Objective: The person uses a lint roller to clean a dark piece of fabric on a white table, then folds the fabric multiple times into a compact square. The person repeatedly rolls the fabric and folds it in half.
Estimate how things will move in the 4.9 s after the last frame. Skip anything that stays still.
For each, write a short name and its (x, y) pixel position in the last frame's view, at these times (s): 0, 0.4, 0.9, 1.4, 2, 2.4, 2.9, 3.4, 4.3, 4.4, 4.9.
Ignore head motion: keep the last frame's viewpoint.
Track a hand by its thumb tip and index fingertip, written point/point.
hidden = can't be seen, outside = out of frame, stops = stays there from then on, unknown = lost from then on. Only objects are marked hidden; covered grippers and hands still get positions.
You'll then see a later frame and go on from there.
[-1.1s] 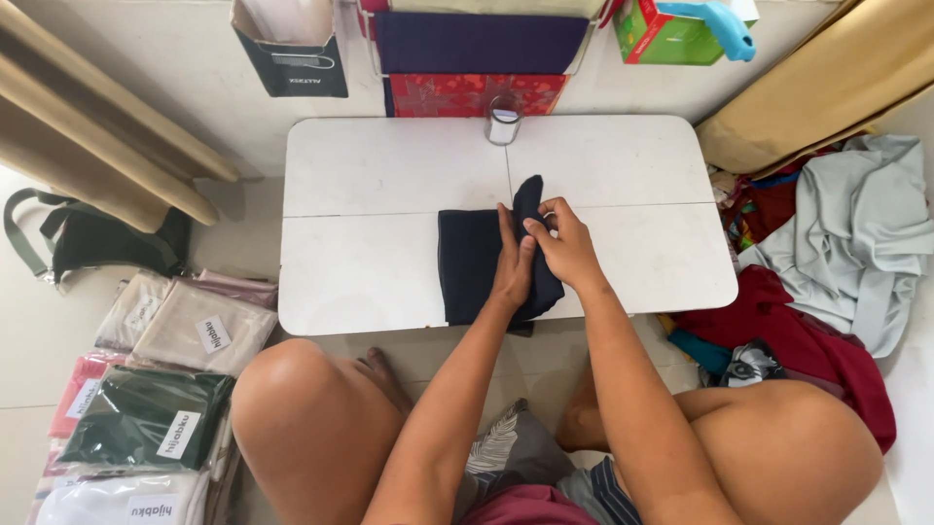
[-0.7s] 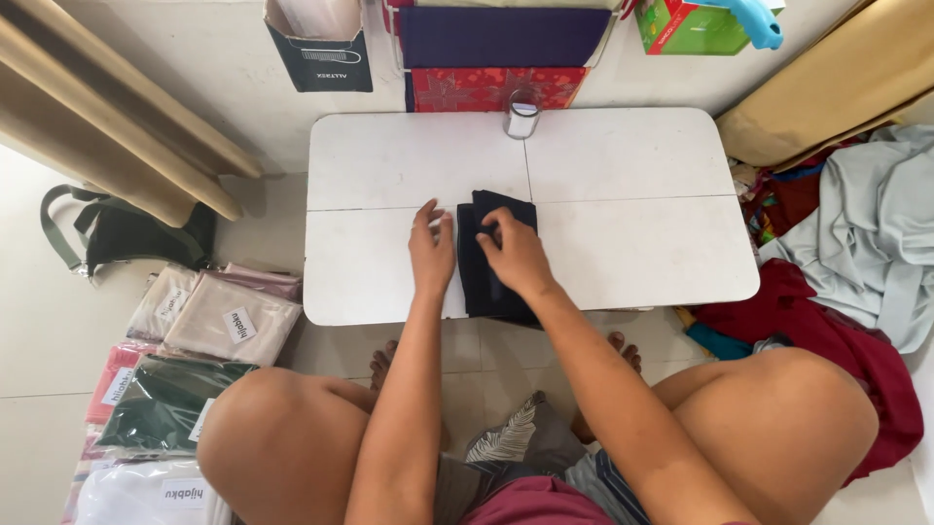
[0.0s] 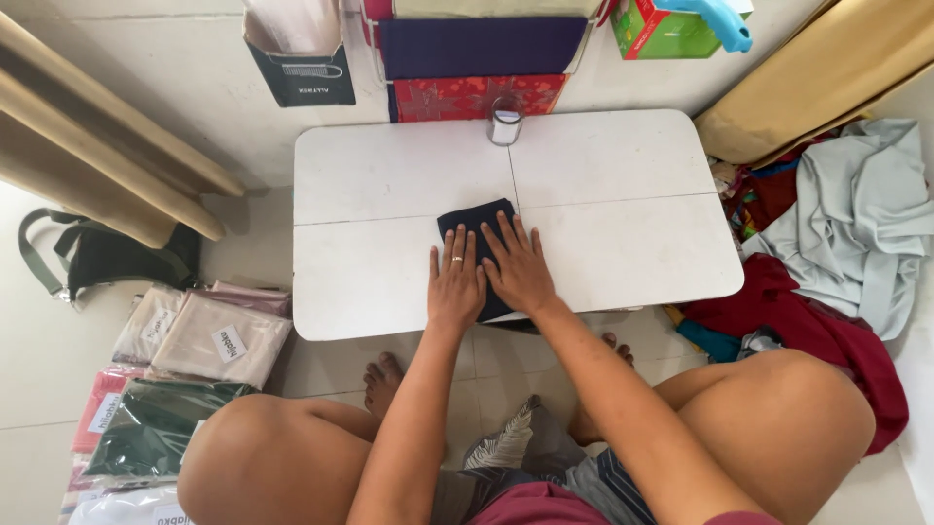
dark navy folded fabric: (480, 254) (503, 260) (497, 261) (490, 256) (496, 262) (497, 262) (489, 257) (488, 256) (494, 256) (494, 260) (481, 256)
blue lint roller: (708, 15) (708, 15) outside (528, 274) (506, 220) (502, 214) (529, 285) (524, 281) (505, 292) (517, 292) (563, 216)
left hand: (479, 269)/(471, 235) (476, 268)/(468, 229) (470, 285)/(467, 239) (481, 298)/(456, 244) (486, 301)/(458, 246) (486, 300)/(458, 246) (485, 298)/(458, 244) (485, 312)/(457, 243) (436, 266)/(456, 240) (442, 254)/(468, 237) (519, 294)/(483, 274)
right hand: (487, 261)/(484, 227) (616, 71)/(642, 37) (763, 25)/outside (564, 271)/(550, 252) (535, 230)/(526, 208) (534, 224)/(526, 204) (559, 272)/(557, 266) (568, 279)/(541, 273) (552, 286)/(524, 282) (563, 282)/(533, 277) (602, 223)/(583, 203)

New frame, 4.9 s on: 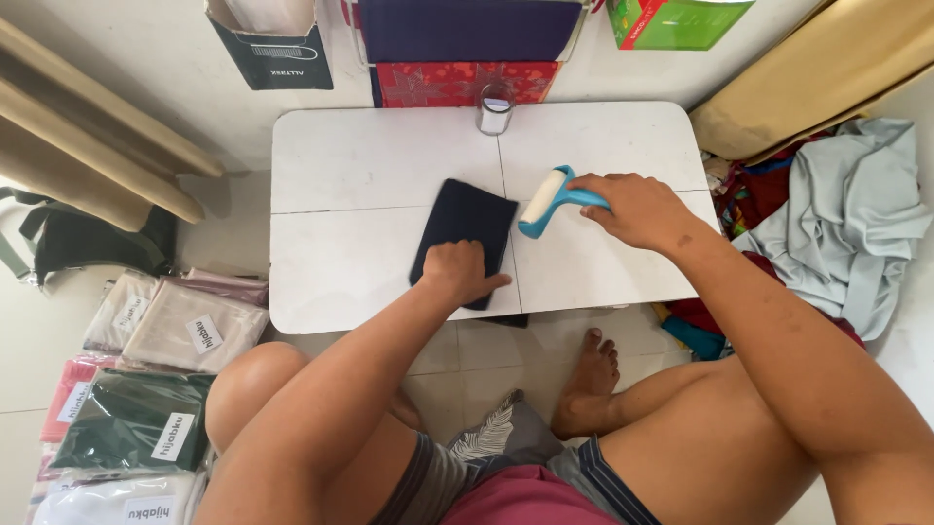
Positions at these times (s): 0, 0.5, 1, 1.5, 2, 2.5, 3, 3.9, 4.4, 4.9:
dark navy folded fabric: (464, 241) (467, 242) (487, 254) (514, 260) (504, 255) (503, 256) (503, 258) (499, 258) (496, 265) (509, 256)
blue lint roller: (550, 201) (500, 238) (501, 197) (501, 211) (524, 258) (530, 262) (540, 285) (476, 235) (475, 225) (560, 308)
left hand: (502, 281)/(466, 259) (447, 273)/(446, 229) (486, 294)/(456, 252) (471, 293)/(461, 248) (463, 296)/(469, 247) (461, 293)/(468, 245) (460, 292)/(470, 245) (416, 255)/(416, 229) (417, 249)/(427, 234) (440, 261)/(462, 242)
right hand: (589, 210)/(571, 189) (535, 237)/(524, 220) (531, 208)/(528, 190) (534, 215)/(526, 199) (554, 244)/(547, 233) (559, 253)/(552, 240) (569, 265)/(562, 256) (505, 238)/(491, 223) (508, 233)/(499, 215) (592, 301)/(580, 277)

